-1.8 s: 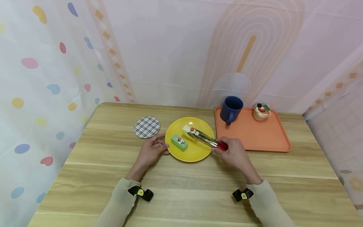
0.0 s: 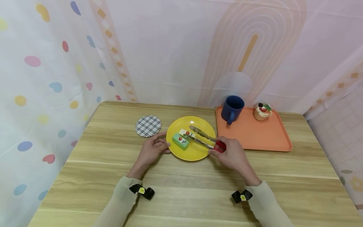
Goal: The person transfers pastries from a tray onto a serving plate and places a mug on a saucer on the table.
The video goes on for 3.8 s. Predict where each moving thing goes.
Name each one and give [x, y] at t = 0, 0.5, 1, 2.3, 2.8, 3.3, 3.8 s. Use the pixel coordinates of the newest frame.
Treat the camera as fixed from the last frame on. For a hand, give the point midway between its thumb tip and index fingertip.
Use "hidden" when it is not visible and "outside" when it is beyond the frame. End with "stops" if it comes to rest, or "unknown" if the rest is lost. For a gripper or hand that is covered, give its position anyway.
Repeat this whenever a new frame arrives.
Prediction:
metal tongs with red handles: [209, 142] [214, 137] [221, 133] [244, 123] [254, 121] [263, 121] [271, 122]
right hand: [203, 146] [207, 143] [212, 139] [232, 127] [241, 124] [250, 124] [259, 123]

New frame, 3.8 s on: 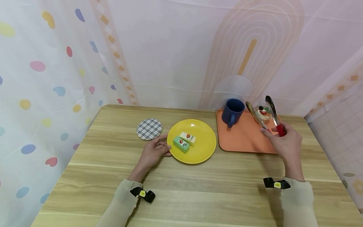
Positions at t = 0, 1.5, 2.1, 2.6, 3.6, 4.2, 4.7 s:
metal tongs with red handles: [271, 125] [276, 130] stops
right hand: [260, 125] [266, 133] [265, 133] [262, 134] [263, 132] stops

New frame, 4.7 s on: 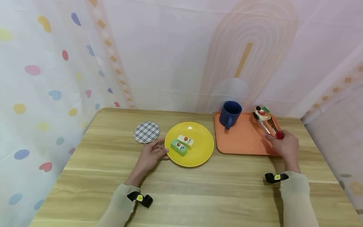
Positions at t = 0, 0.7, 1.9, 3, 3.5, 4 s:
metal tongs with red handles: [272, 131] [270, 128] [264, 124] [252, 124] [245, 126] [239, 128]
round fruit-topped cake: [262, 114] [260, 111] [253, 104] [239, 105] [231, 107] [224, 109]
right hand: [262, 133] [259, 133] [253, 129] [241, 129] [235, 130] [228, 132]

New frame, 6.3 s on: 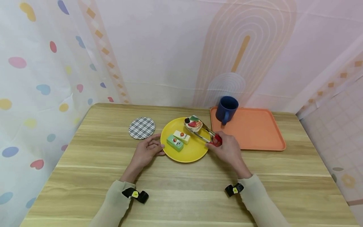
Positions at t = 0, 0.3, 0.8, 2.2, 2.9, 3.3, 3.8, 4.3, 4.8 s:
metal tongs with red handles: [210, 137] [209, 138] [208, 139] [212, 137] [215, 135] [218, 132] [226, 129] [234, 126] [245, 123]
right hand: [201, 140] [200, 141] [199, 142] [203, 140] [205, 140] [209, 136] [214, 132] [221, 128] [231, 124]

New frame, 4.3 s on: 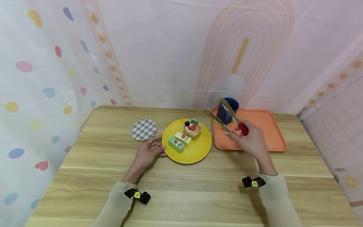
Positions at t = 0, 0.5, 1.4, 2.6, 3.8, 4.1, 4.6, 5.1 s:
metal tongs with red handles: [235, 127] [245, 124] [263, 126] [277, 146] [281, 159] stops
right hand: [222, 129] [232, 125] [250, 127] [266, 144] [269, 159] [271, 159] [271, 154] [268, 149]

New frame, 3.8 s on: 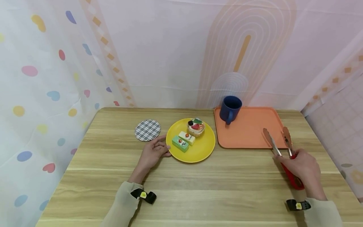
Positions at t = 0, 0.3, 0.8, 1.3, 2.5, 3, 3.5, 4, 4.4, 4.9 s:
left hand: [161, 141] [161, 141] [161, 141] [161, 141] [147, 134] [138, 131] stops
right hand: [274, 157] [275, 157] [276, 151] [273, 146] [250, 131] [239, 127] [231, 123] [226, 120] [222, 118] [220, 115]

